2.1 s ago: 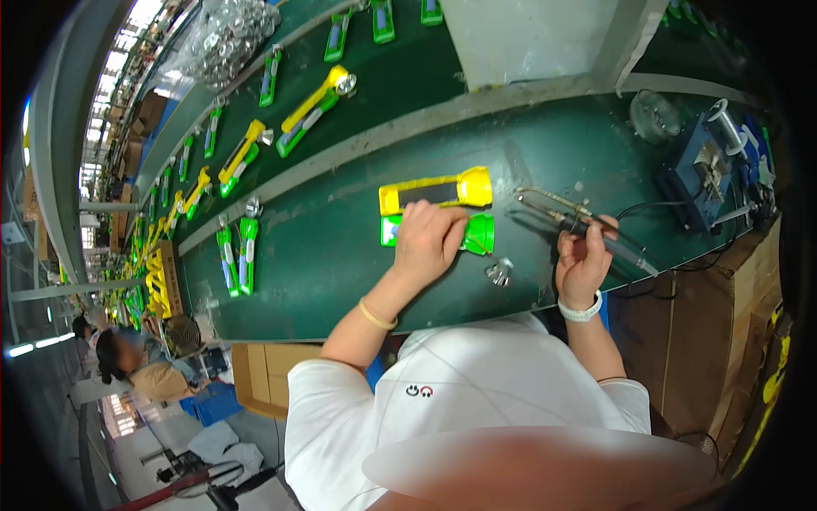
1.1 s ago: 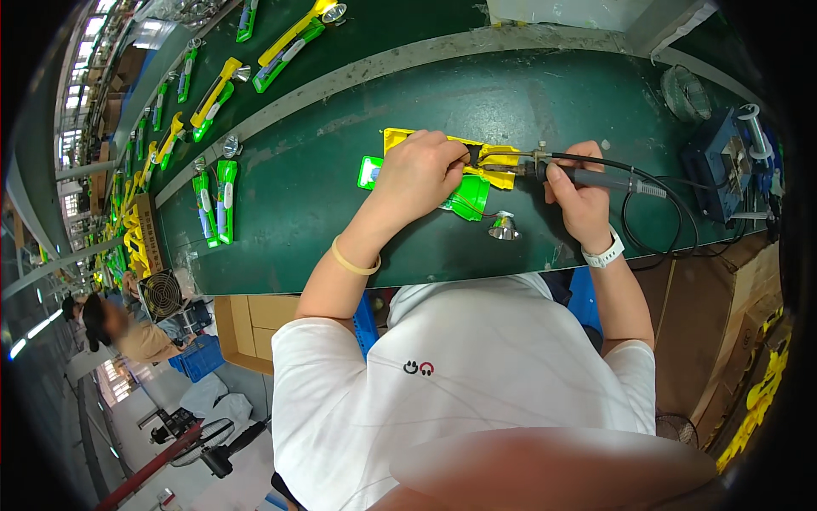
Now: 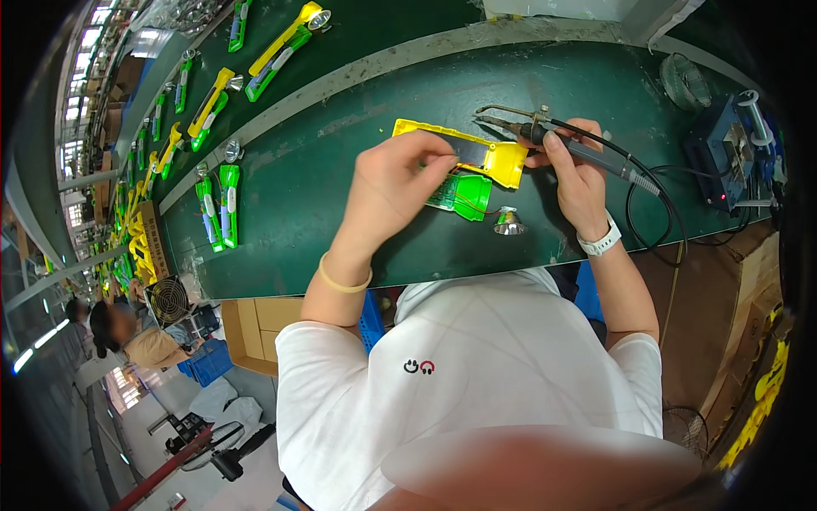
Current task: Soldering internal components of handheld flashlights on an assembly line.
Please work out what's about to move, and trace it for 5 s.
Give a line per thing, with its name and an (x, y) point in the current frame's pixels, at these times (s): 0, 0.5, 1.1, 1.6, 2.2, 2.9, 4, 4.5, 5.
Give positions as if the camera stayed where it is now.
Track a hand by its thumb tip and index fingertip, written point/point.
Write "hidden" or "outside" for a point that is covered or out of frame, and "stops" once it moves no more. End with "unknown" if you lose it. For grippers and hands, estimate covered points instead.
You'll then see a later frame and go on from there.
soldering iron with solder feed tube: (562, 144) (523, 153) (496, 158) (584, 161) (594, 166) (600, 163) (608, 157) (608, 133) (596, 156)
yellow flashlight shell with solar panel: (461, 151) (444, 145) (437, 142) (449, 151) (450, 154) outside outside stops
green flashlight body with battery and reflector: (440, 190) (440, 190) (440, 190) (440, 190) (440, 190) (381, 14) (332, 24) stops
green flashlight body with battery and reflector: hidden hidden hidden hidden hidden outside (435, 177) (427, 172) (427, 172)
left hand: (445, 166)/(443, 151) (402, 151)/(400, 147) (404, 150)/(404, 145) (402, 149)/(402, 146) (404, 134)/(405, 120) (364, 39)/(341, 17) (418, 208)/(396, 184) (252, 341)/(237, 359) (273, 319)/(254, 323)
right hand: (549, 140)/(559, 128) (506, 153)/(524, 139) (478, 159)/(495, 146) (576, 156)/(588, 147) (593, 161)/(600, 153) (598, 159)/(604, 151) (621, 157)/(612, 152) (625, 139)/(604, 142) (592, 144)/(594, 144)

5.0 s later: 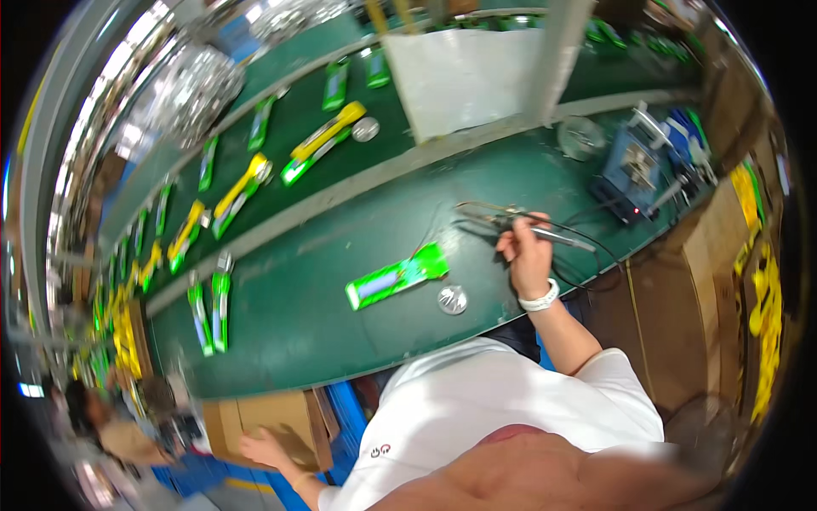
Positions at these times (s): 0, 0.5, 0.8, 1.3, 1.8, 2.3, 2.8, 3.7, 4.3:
soldering iron with solder feed tube: (526, 229) (520, 231) (532, 234) (522, 251) (448, 244) (456, 245) (453, 249) (468, 253) (597, 195)
empty shallow cardboard box: (262, 431) (277, 413) hidden hidden hidden hidden hidden hidden hidden
printed cardboard tray box: hidden (757, 327) (757, 327) (757, 327) (757, 327) (757, 327) (757, 334) (760, 349) (760, 349)
bunch of yellow flashlight shells: hidden (767, 325) (767, 325) (767, 325) (767, 325) (767, 325) (768, 329) (767, 345) (767, 345)
left hand: (266, 428)/(246, 431) (316, 372)/(304, 367) (325, 343)/(318, 335) (421, 292)/(430, 278) (422, 228)/(443, 223) (429, 234)/(445, 228) (423, 238)/(442, 235) (440, 249)/(458, 241) (593, 169)/(584, 184)
right hand: (520, 220)/(522, 220) (505, 228)/(511, 226) (508, 231)/(514, 228) (506, 243)/(493, 233) (563, 333)/(550, 309) (761, 296)/(757, 288) (762, 341)/(746, 343) (717, 348)/(709, 339) (599, 256)/(591, 252)

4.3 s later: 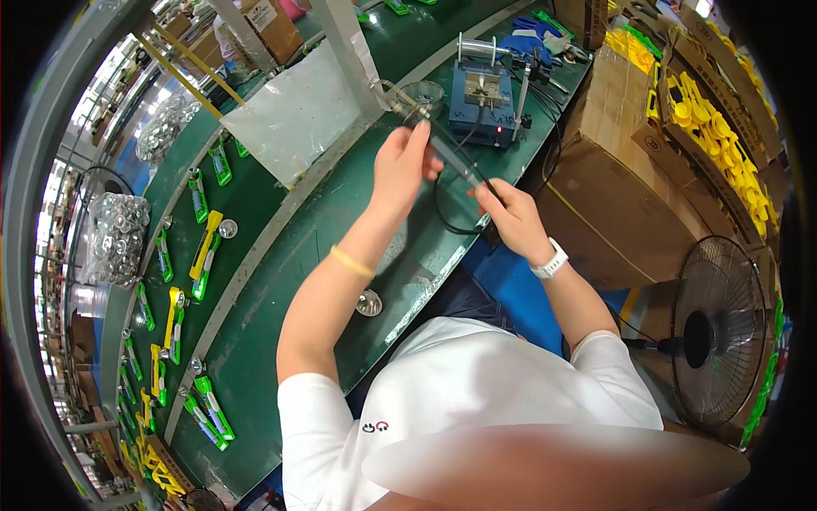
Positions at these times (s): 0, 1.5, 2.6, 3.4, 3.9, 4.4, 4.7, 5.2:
soldering iron with solder feed tube: (437, 143) (437, 102) stops
printed cardboard tray box: (715, 160) (713, 155) (695, 194) (327, 268) (253, 110) (234, 83) (220, 82) (207, 67)
bunch of yellow flashlight shells: (721, 151) (723, 143) (705, 179) (322, 262) (267, 102) (283, 86) (306, 97) (335, 113)
left hand: (424, 124)/(430, 142) (311, 177)/(314, 162) (360, 154)/(371, 140) (210, 243)/(241, 211) (207, 121)/(195, 120) (215, 101)/(172, 102) (228, 127)/(171, 128) (257, 126)/(171, 127)
right hand: (480, 193)/(476, 195) (714, 143)/(696, 157) (728, 249)/(721, 228) (427, 198)/(389, 210) (330, 118)/(324, 73) (312, 106)/(316, 74) (345, 144)/(350, 117) (357, 166)/(356, 149)

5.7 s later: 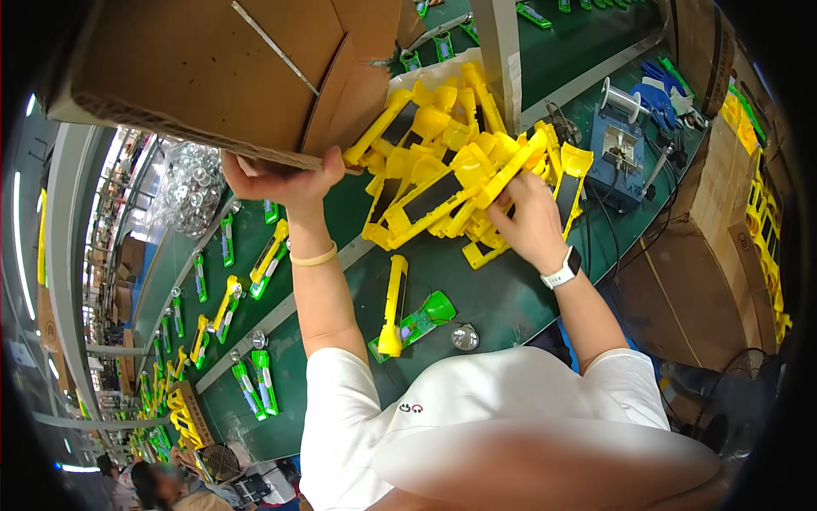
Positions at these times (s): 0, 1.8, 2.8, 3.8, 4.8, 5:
soldering iron with solder feed tube: (562, 128) hidden (582, 164) (546, 283) (469, 252) (457, 255)
printed cardboard tray box: (243, 70) outside stops
bunch of yellow flashlight shells: (462, 166) (458, 179) (477, 168) (477, 191) stops
yellow flashlight shell with solar panel: (393, 304) (393, 304) (393, 304) (393, 304) (365, 311) (377, 303)
yellow flashlight shell with solar panel: hidden (460, 284) (460, 284) (460, 284) (431, 254) (428, 255)
left hand: (346, 144)/(223, 157) (232, 457)/(217, 456) (567, 233)/(562, 224) (545, 320)/(547, 303) (378, 336)/(375, 331) (414, 361)/(399, 328)
right hand: (498, 208)/(509, 202) (589, 240)/(580, 250) (587, 185)/(590, 189) (582, 287)/(570, 275) (511, 277)/(486, 246) (496, 281)/(470, 249)

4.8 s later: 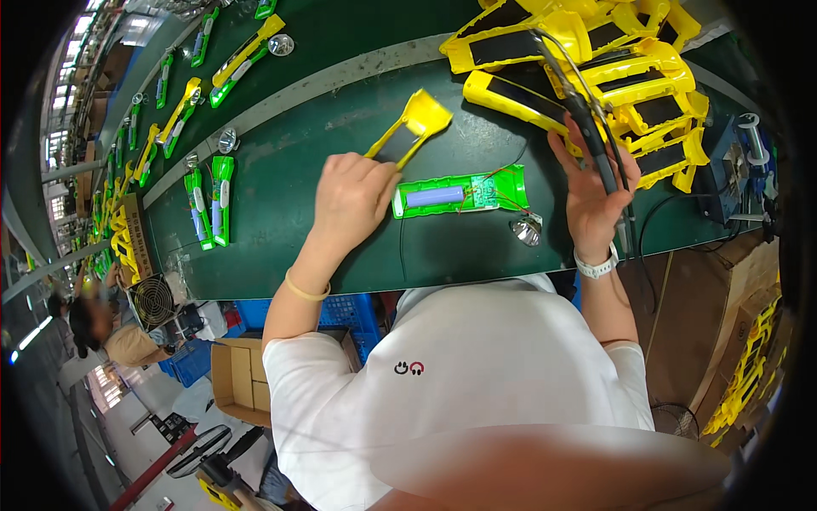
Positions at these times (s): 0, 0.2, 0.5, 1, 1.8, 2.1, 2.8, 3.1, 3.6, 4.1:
soldering iron with solder feed tube: (588, 134) (576, 128) (576, 140) (577, 179) (524, 198) (520, 205) (517, 200) (520, 200) (522, 204) (511, 209)
green flashlight body with battery and reflector: (460, 194) (465, 196) (431, 181) (396, 188) stops
yellow flashlight shell with solar panel: (402, 138) (433, 134) (417, 133) (425, 146) stops
left hand: (395, 178)/(393, 170) (434, 232)/(436, 180) (417, 212)/(411, 170) (342, 238)/(344, 189) (410, 202)/(412, 192) (405, 197)/(406, 191) (402, 197)/(407, 189) (386, 186)/(378, 168) (397, 208)/(405, 196) (397, 210)/(409, 198)
right hand: (630, 202)/(613, 143) (620, 197)/(592, 132) (622, 201)/(596, 142) (589, 201)/(601, 181) (518, 198)/(535, 188) (506, 203)/(524, 193) (509, 200)/(527, 190) (514, 201)/(528, 188) (514, 203)/(530, 190) (500, 207)/(515, 195)

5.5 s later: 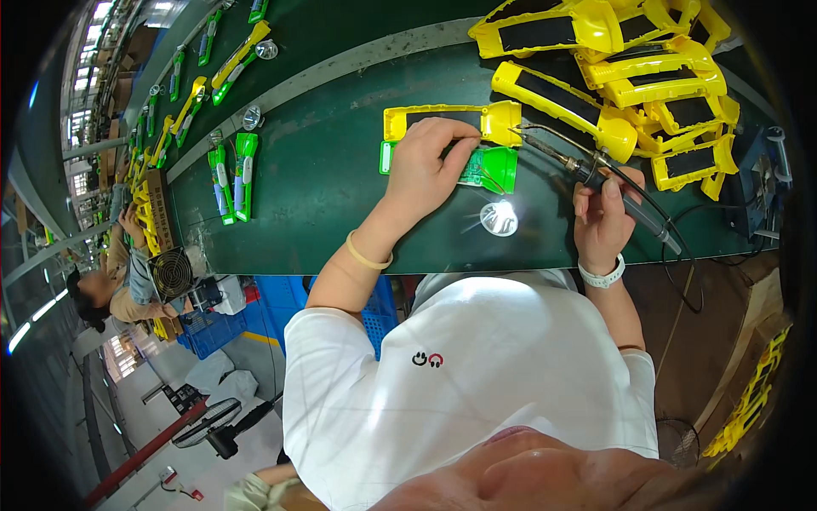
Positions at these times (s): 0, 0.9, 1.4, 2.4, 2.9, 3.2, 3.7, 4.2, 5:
soldering iron with solder feed tube: (600, 183) (543, 149) (549, 124) (579, 181) (522, 179) (523, 184) (523, 183) (634, 189) (607, 224)
green flashlight body with battery and reflector: (452, 165) (452, 165) (452, 165) (452, 165) (452, 165) (452, 165) (452, 165) (452, 165) (438, 222)
yellow flashlight shell with solar panel: (452, 124) (435, 132) (437, 132) (478, 161) (459, 152) (460, 154) (464, 159) (477, 168) (466, 202)
yellow flashlight shell with solar panel: (564, 106) (564, 106) (564, 106) (564, 106) (564, 106) (564, 106) (564, 106) (562, 102) (519, 141)
left hand: (476, 151)/(477, 140) (442, 145)/(443, 141) (441, 147)/(442, 141) (437, 170)/(439, 155) (424, 152)/(426, 146) (426, 148)/(425, 147) (425, 155)/(425, 155) (425, 156)/(423, 156) (420, 225)/(428, 196)
right hand: (610, 181)/(608, 174) (520, 150)/(541, 140) (526, 118)/(539, 101) (570, 183)/(585, 165) (503, 178)/(527, 171) (505, 183)/(526, 173) (503, 180)/(524, 174) (643, 206)/(650, 165) (613, 256)/(620, 213)

